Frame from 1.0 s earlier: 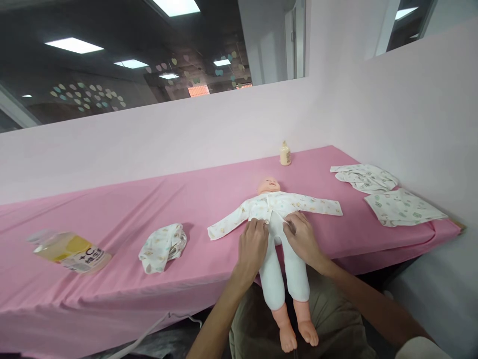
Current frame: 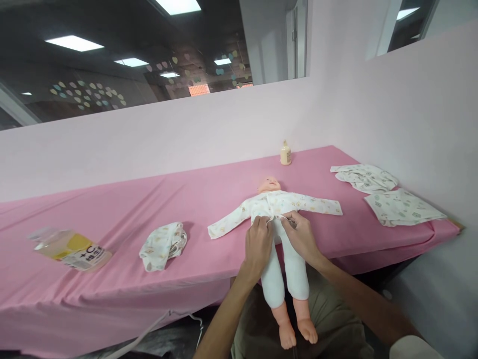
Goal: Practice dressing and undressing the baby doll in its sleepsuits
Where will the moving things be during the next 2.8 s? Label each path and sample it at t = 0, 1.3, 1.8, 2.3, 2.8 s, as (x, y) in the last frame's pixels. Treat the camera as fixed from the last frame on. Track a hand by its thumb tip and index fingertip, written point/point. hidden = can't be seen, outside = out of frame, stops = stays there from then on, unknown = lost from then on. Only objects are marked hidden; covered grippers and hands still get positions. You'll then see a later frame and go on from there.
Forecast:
left hand: (266, 224)/(271, 224) (274, 219)/(274, 227) (272, 226)/(270, 215) (254, 253)/(257, 241) (250, 247)/(251, 237)
right hand: (283, 218)/(280, 222) (279, 231)/(271, 219) (285, 235)/(276, 224) (303, 242)/(298, 242) (302, 250)/(295, 250)

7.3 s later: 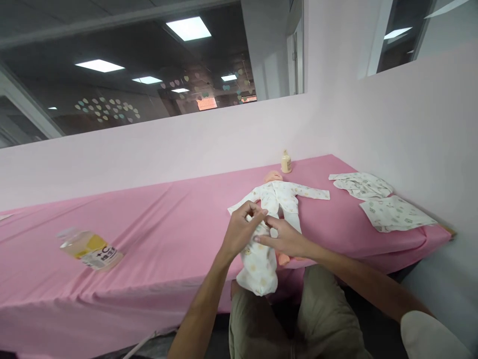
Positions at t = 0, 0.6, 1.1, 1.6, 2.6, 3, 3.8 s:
white patterned baby pants: (258, 259) (282, 263) (295, 277) (298, 236) (296, 238) (279, 248) (284, 248)
left hand: (265, 210)/(259, 216) (260, 226)/(263, 214) (263, 248)/(270, 230) (257, 208)/(257, 209) (277, 187)/(271, 188) (278, 195)/(271, 200) (277, 216)/(274, 215)
right hand: (260, 236)/(261, 231) (276, 211)/(280, 225) (287, 202)/(292, 217) (319, 177)/(318, 188) (277, 188)/(284, 190) (275, 213)/(274, 198) (293, 205)/(293, 207)

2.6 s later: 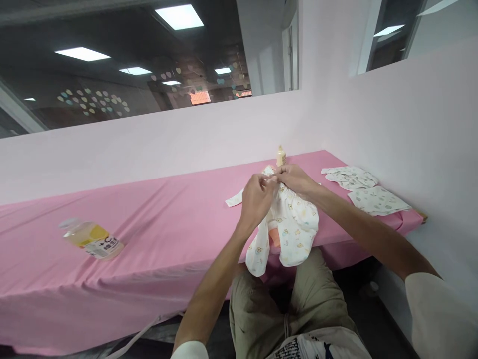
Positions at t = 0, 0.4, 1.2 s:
white patterned baby pants: (288, 221) (273, 231) (277, 230)
left hand: (271, 177)/(266, 179) (272, 185)/(266, 189) (272, 203)/(269, 202)
right hand: (272, 178)/(277, 180) (270, 200)/(268, 187) (286, 194)/(286, 195)

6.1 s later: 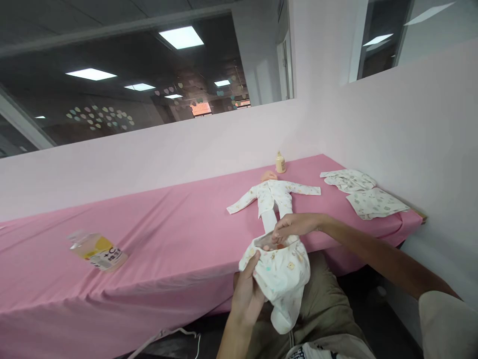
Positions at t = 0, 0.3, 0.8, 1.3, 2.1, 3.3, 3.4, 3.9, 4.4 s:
white patterned baby pants: (281, 274) (259, 281) (280, 288) (285, 274) (284, 264) (281, 254) (281, 255) (280, 252) (278, 259)
left hand: (262, 252)/(265, 241) (242, 273)/(243, 255) (267, 258)/(268, 252) (263, 236)/(265, 230) (269, 239)/(271, 231) (274, 246)/(274, 234) (274, 246)/(272, 233) (275, 234)/(270, 224) (280, 232)/(277, 231)
right hand: (275, 236)/(276, 243) (284, 236)/(267, 237) (277, 238)/(265, 239) unknown

